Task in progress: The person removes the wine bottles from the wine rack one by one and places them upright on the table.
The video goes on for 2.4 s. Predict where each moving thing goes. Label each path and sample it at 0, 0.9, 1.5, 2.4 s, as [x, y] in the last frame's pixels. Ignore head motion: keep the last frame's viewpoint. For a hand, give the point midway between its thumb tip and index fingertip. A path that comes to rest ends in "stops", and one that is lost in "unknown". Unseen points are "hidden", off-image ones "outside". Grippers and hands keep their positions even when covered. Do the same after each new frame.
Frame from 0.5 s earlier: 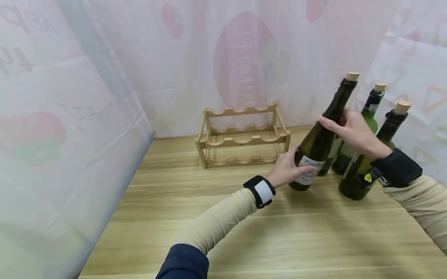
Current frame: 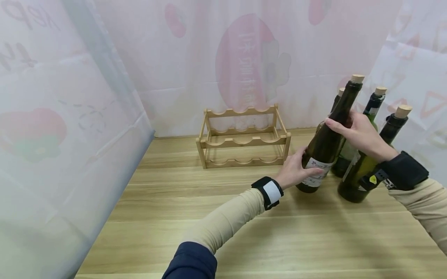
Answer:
dark corked wine bottle with white label: [326, 143] [332, 145] [335, 151] [337, 151]
left hand: [312, 158] [318, 161] [320, 166] [322, 168]
right hand: [324, 119] [327, 118] [328, 128] [341, 143]

